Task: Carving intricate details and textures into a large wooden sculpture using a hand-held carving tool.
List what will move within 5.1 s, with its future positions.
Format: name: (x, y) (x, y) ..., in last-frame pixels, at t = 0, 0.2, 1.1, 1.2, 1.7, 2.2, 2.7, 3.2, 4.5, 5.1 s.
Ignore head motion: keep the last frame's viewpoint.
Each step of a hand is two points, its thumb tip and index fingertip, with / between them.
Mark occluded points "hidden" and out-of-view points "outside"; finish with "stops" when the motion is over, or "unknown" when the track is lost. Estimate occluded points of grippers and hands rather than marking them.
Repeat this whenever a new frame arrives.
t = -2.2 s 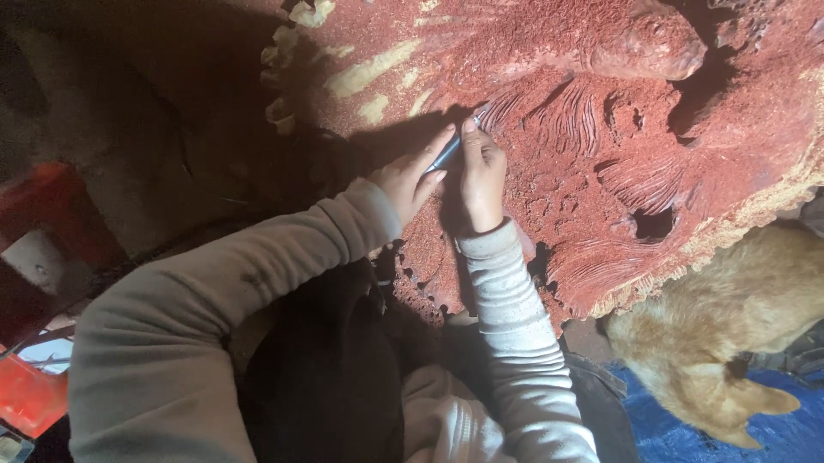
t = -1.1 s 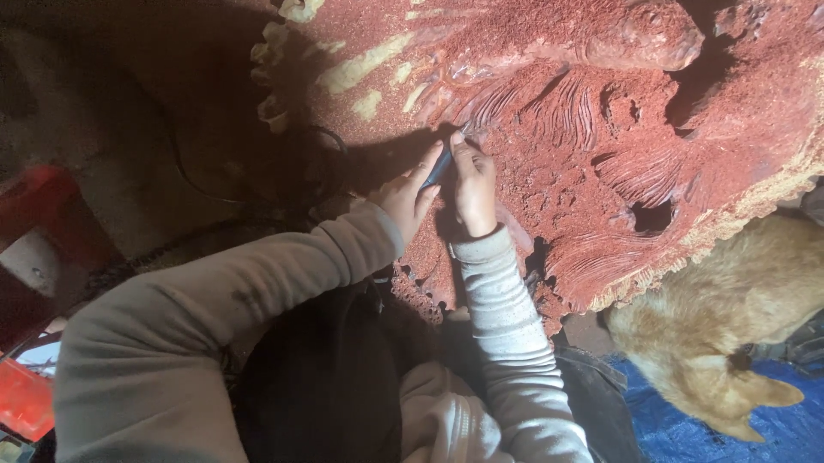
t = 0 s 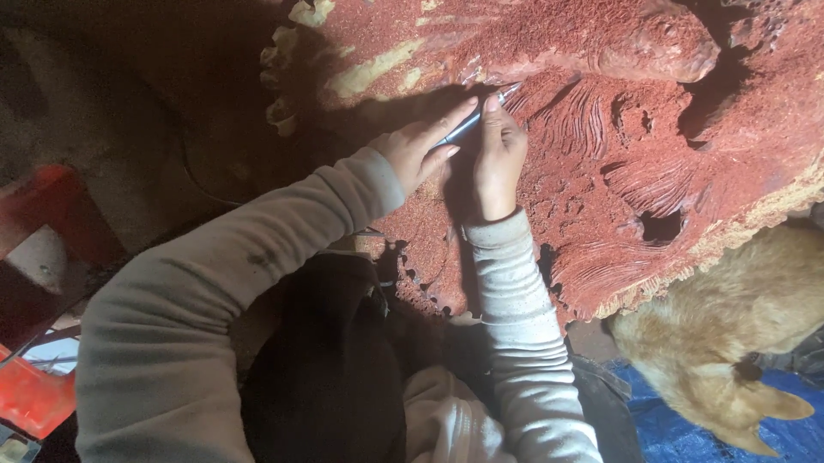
dark blue rotary carving tool: (466, 125) (468, 124) (463, 130) (462, 132) (457, 136) (451, 143) (446, 153) (443, 165) (431, 178) (466, 152)
left hand: (457, 148)/(472, 104) (457, 146)/(473, 104) (452, 153)/(466, 109) (451, 154)/(466, 111) (446, 161)/(460, 117) (446, 164)/(453, 121) (441, 174)/(447, 129) (441, 185)/(443, 143) (429, 196)/(429, 157) (463, 173)/(468, 132)
right hand: (491, 96)/(466, 130) (494, 95)/(467, 128) (489, 104)/(464, 135) (487, 106)/(461, 136) (480, 111)/(457, 141) (479, 116)/(457, 146) (468, 124)/(448, 158) (464, 134)/(446, 167) (444, 144)/(433, 184) (486, 122)/(466, 155)

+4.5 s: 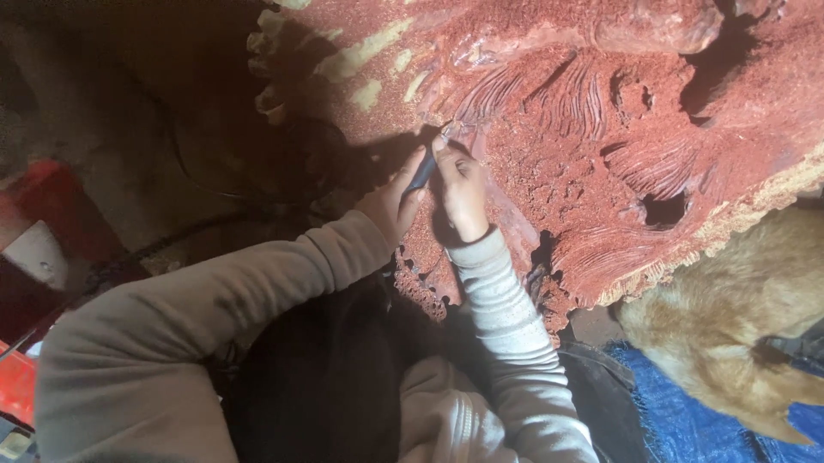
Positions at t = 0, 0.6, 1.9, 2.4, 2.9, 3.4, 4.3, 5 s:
dark blue rotary carving tool: (424, 170) (460, 141) (463, 145) (462, 150) (463, 156) (470, 172) (468, 169) (460, 176)
left hand: (423, 188)/(423, 147) (458, 163)/(463, 120) (463, 165)/(462, 119) (464, 171)/(460, 124) (469, 176)/(459, 130) (477, 206)/(461, 156) (481, 203)/(464, 152) (469, 209)/(453, 159)
right hand: (436, 135)/(426, 177) (480, 110)/(460, 145) (479, 110)/(464, 147) (476, 113)/(462, 153) (471, 119)/(461, 159) (467, 139)/(460, 173) (470, 131)/(462, 165) (462, 139)/(454, 173)

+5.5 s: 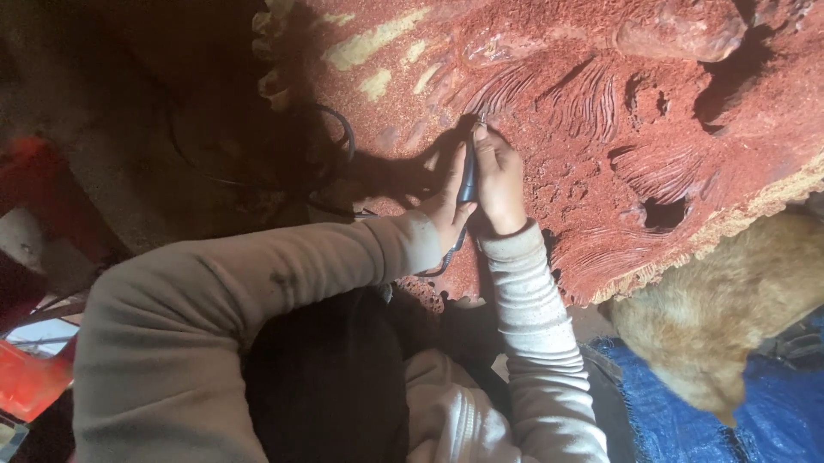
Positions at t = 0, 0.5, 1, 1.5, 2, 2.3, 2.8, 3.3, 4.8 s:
dark blue rotary carving tool: (469, 167) (472, 167) (455, 178) (460, 110) (462, 108) (466, 104) (462, 103) (460, 109) (453, 129)
left hand: (476, 204)/(462, 149) (482, 198)/(469, 146) (455, 207)/(447, 153) (446, 131)/(464, 80) (447, 130)/(466, 81) (448, 127)/(469, 78) (444, 126)/(463, 79) (442, 131)/(459, 82) (441, 155)/(449, 103)
right hand: (475, 130)/(459, 161) (480, 126)/(468, 162) (458, 141)/(448, 176) (488, 81)/(460, 107) (493, 86)/(469, 105) (498, 82)/(470, 92) (495, 79)/(469, 104) (491, 84)/(464, 111) (479, 98)/(452, 124)

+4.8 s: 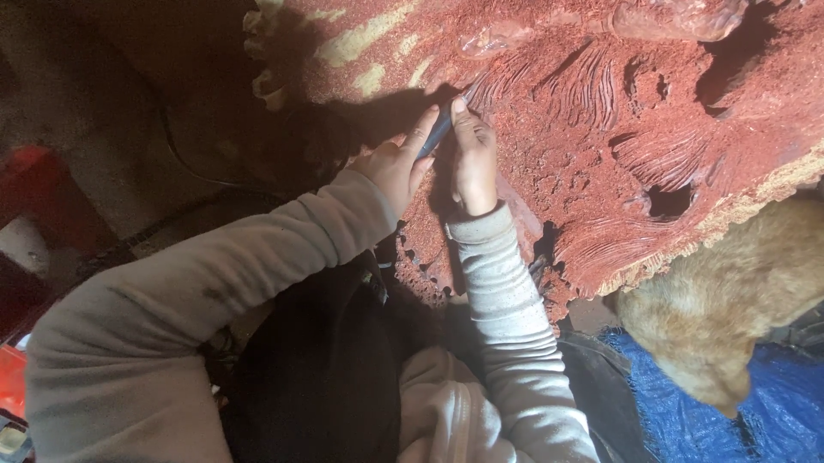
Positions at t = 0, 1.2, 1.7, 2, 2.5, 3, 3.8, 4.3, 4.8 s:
dark blue rotary carving tool: (438, 132) (433, 152) (421, 157) (437, 125) (447, 117) (443, 108) (444, 114) (441, 124) (440, 129)
left hand: (428, 159)/(433, 107) (425, 179)/(429, 131) (412, 185)/(418, 139) (426, 147)/(440, 99) (431, 141)/(445, 89) (427, 132)/(444, 78) (428, 139)/(443, 88) (427, 151)/(437, 101) (431, 156)/(437, 106)
right hand: (462, 100)/(438, 128) (453, 119)/(434, 148) (442, 124)/(421, 155) (461, 94)/(435, 121) (473, 92)/(451, 112) (469, 83)/(446, 105) (471, 90)/(447, 103) (465, 94)/(442, 119) (464, 97)/(444, 127)

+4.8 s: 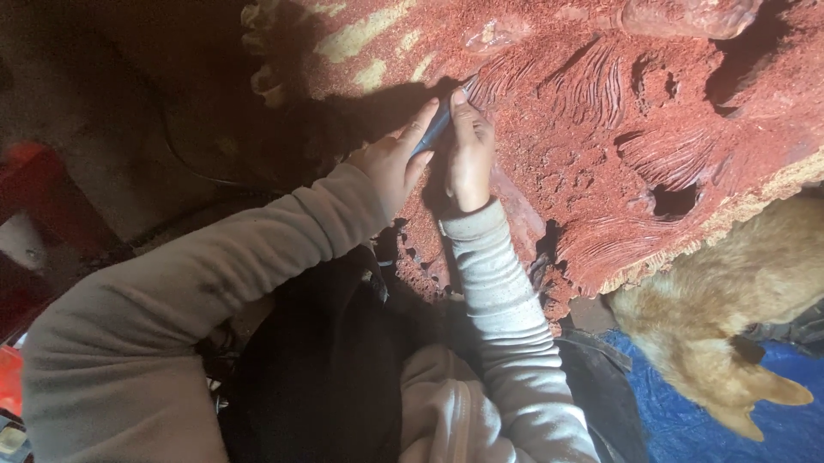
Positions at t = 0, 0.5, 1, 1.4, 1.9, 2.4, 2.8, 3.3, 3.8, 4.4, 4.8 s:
dark blue rotary carving tool: (436, 126) (436, 128) (433, 133) (430, 140) (429, 146) (432, 136) (439, 119) (432, 127) (424, 144) (435, 120) (433, 121)
left hand: (427, 153)/(434, 102) (426, 157)/(432, 106) (427, 161)/(430, 110) (425, 166)/(427, 117) (424, 173)/(427, 124) (424, 153)/(430, 108) (424, 147)/(436, 94) (421, 155)/(429, 104) (414, 165)/(419, 118) (424, 143)/(437, 91) (420, 142)/(437, 95)
right hand: (461, 94)/(441, 124) (460, 97)/(438, 120) (457, 104)/(436, 127) (455, 107)/(436, 133) (454, 111)/(434, 140) (455, 101)/(431, 131) (464, 84)/(439, 116) (458, 95)/(434, 127) (449, 110)/(427, 138) (458, 83)/(437, 120) (458, 85)/(436, 128)

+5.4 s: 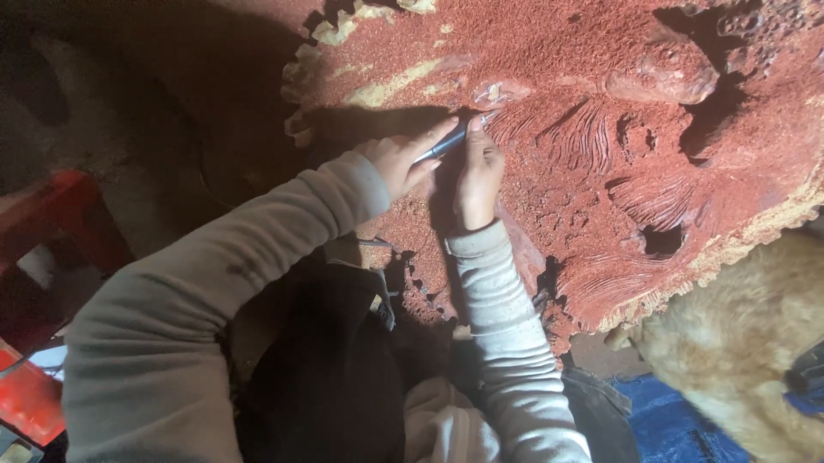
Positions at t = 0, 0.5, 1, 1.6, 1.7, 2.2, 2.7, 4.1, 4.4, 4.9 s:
dark blue rotary carving tool: (447, 144) (445, 142) (442, 148) (438, 162) (437, 164) (433, 176) (428, 180) (453, 181) (458, 177) (457, 185)
left hand: (434, 159)/(451, 117) (430, 161)/(448, 118) (428, 169)/(444, 127) (426, 183)/(440, 143) (425, 187)/(437, 145) (423, 198)/(428, 156) (421, 202)/(429, 165) (453, 203)/(450, 160) (457, 201)/(455, 159) (461, 203)/(454, 160)
right hand: (476, 116)/(448, 143) (474, 118)/(448, 148) (469, 121)/(442, 148) (463, 136)/(442, 162) (461, 137)/(440, 163) (454, 144)/(437, 173) (450, 153)/(431, 178) (467, 149)/(452, 180) (475, 145)/(459, 176) (469, 150)/(456, 183)

